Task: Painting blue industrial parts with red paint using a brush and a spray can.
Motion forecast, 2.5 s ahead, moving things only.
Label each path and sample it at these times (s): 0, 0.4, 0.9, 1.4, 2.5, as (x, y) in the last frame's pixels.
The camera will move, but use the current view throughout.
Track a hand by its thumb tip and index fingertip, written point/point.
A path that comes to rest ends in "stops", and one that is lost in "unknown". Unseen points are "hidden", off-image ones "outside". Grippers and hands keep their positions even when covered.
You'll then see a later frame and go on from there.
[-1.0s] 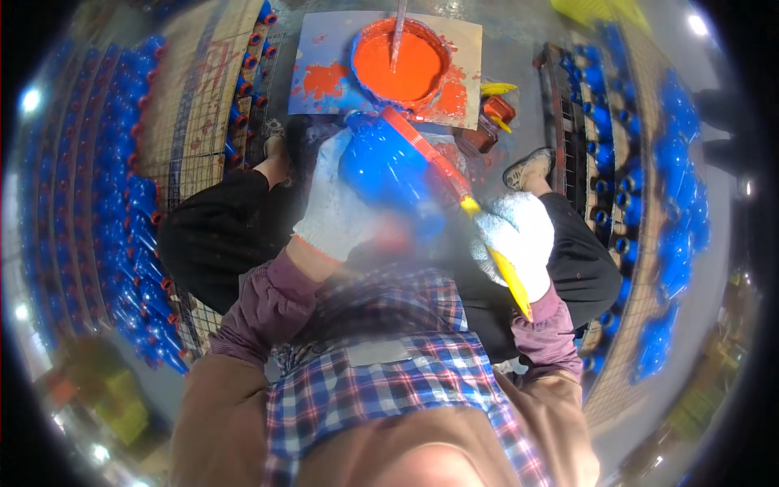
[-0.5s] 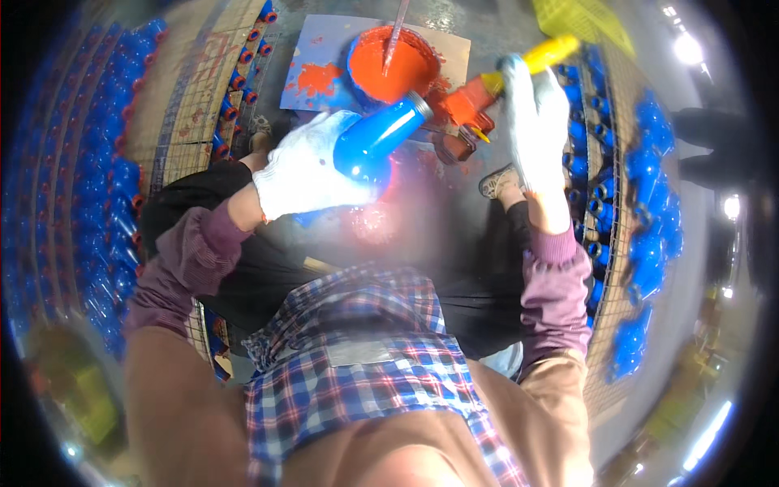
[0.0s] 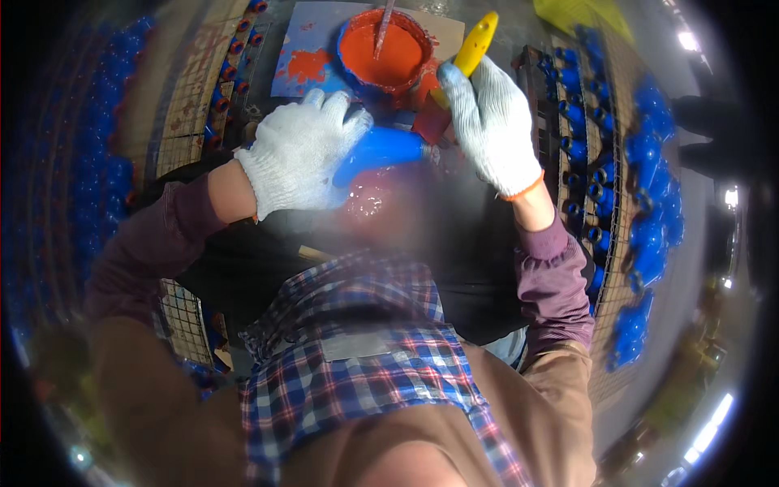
blue metal valve body: (359, 156) (339, 167) (344, 166) (362, 119) (369, 163)
yellow-handled paintbrush: (453, 78) (475, 135) (461, 129) (522, 133) (462, 114)
left hand: (337, 181)/(358, 118) (335, 206)/(351, 131) (344, 162)/(397, 171) (337, 142)/(330, 88) (350, 190)/(369, 133)
right hand: (446, 90)/(448, 71) (468, 140)/(466, 122) (463, 146)/(469, 128) (528, 147)/(536, 127) (445, 117)/(453, 114)

